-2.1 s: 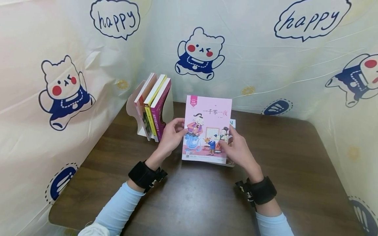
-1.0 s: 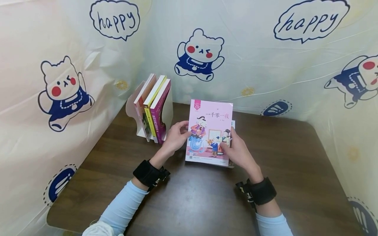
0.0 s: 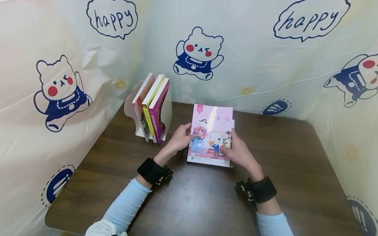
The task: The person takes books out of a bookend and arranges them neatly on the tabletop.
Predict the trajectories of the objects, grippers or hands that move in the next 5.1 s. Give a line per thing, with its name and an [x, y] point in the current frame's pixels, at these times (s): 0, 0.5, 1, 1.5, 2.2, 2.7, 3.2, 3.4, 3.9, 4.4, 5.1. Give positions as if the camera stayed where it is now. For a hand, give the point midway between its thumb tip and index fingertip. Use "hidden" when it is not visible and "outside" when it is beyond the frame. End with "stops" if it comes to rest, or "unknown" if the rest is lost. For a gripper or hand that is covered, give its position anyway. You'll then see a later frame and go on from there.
left hand: [189, 130] [191, 131] [192, 133] [195, 135] [198, 137] [200, 138] [202, 144] [202, 144] [197, 143] [196, 148] [197, 149]
right hand: [218, 138] [219, 140] [220, 140] [222, 140] [222, 141] [223, 143] [225, 144] [224, 145] [224, 147] [224, 145] [221, 153]

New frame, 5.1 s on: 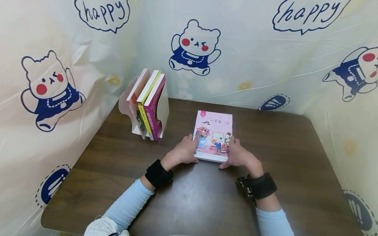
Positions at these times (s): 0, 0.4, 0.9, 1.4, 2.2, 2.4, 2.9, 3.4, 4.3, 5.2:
left hand: [194, 147] [195, 146] [194, 146] [195, 146] [193, 140] [192, 141] [189, 144] [174, 145] [135, 133] [134, 117]

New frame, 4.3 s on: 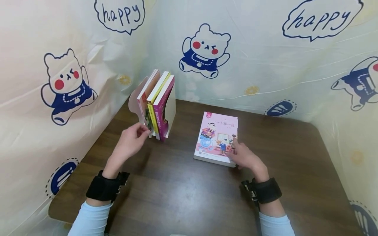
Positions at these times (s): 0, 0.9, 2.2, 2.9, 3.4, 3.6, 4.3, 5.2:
pink storybook with a green train and red crab: [148, 100] [148, 100] [146, 102] [146, 103] [145, 105] [144, 107] [142, 113] [138, 119]
left hand: [143, 131] [143, 115] [144, 116] [144, 112] [143, 115] [142, 115] [138, 118] [132, 124]

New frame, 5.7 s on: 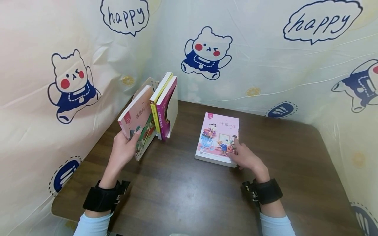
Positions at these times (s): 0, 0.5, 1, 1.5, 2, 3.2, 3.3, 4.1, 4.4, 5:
pink storybook with a green train and red crab: [139, 122] [136, 125] [135, 129] [135, 132] [134, 135] [140, 138] [140, 138] [149, 136] [154, 135] [163, 131]
left hand: [132, 126] [130, 129] [127, 133] [127, 136] [125, 139] [130, 144] [131, 144] [141, 141] [145, 140] [154, 136]

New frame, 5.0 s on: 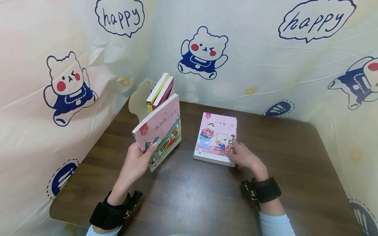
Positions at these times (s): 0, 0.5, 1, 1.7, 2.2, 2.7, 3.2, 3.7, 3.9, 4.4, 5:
pink storybook with a green train and red crab: [160, 132] [168, 128] [175, 126] [184, 125] [190, 124] [194, 123] [199, 124] [204, 125] [204, 127] stops
left hand: [152, 137] [159, 133] [165, 130] [171, 125] [176, 122] [180, 121] [185, 120] [190, 121] [191, 122] [192, 121] [187, 120]
right hand: [224, 147] [224, 147] [224, 147] [225, 146] [225, 145] [223, 139] [214, 135] [214, 134] [215, 134] [217, 136] [218, 136]

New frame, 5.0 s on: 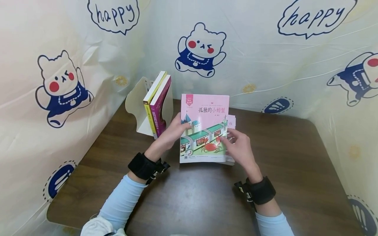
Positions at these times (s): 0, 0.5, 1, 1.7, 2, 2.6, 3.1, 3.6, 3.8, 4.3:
pink storybook with a green train and red crab: [204, 128] [205, 129] [209, 127] [212, 128] [214, 128] [217, 129] [217, 130] [218, 132] stops
left hand: [185, 119] [183, 122] [185, 120] [188, 119] [189, 120] [193, 123] [195, 125] [195, 128] stops
right hand: [217, 135] [218, 135] [222, 133] [225, 134] [225, 133] [228, 133] [229, 135] stops

